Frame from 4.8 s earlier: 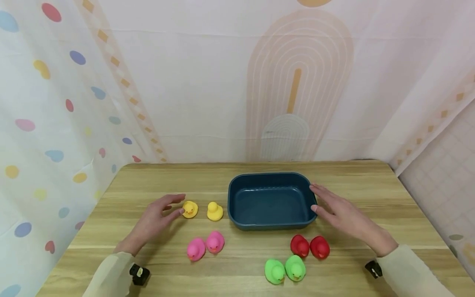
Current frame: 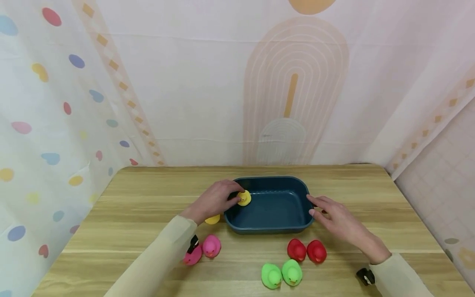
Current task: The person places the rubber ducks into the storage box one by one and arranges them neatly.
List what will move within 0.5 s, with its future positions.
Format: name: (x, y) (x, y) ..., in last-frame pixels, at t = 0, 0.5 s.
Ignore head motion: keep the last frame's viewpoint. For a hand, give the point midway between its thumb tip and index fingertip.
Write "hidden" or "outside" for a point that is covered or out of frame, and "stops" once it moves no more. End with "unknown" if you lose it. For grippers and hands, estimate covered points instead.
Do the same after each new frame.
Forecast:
left hand: (232, 196) (213, 193)

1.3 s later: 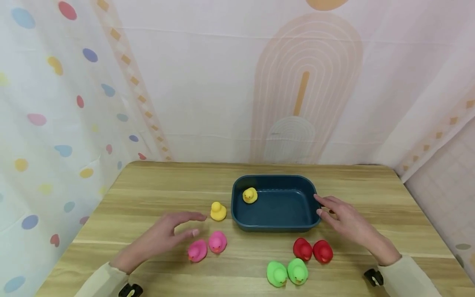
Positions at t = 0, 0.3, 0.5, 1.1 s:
left hand: (193, 224) (191, 237) (190, 246) (190, 251)

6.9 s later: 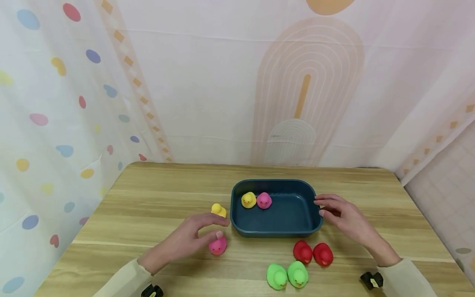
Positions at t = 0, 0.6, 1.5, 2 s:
left hand: (216, 227) (213, 239) (212, 246) (209, 234)

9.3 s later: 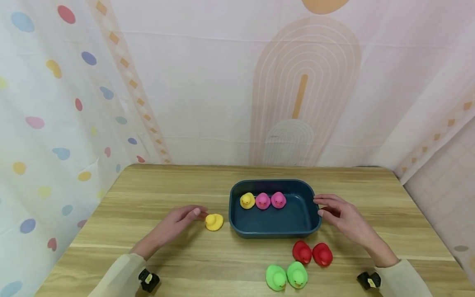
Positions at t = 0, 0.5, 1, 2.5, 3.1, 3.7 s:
yellow rubber duck: (214, 222) (213, 223) (213, 224) (221, 218) (246, 216) (271, 211)
left hand: (194, 209) (195, 215) (203, 218) (211, 214) (236, 213) (259, 208)

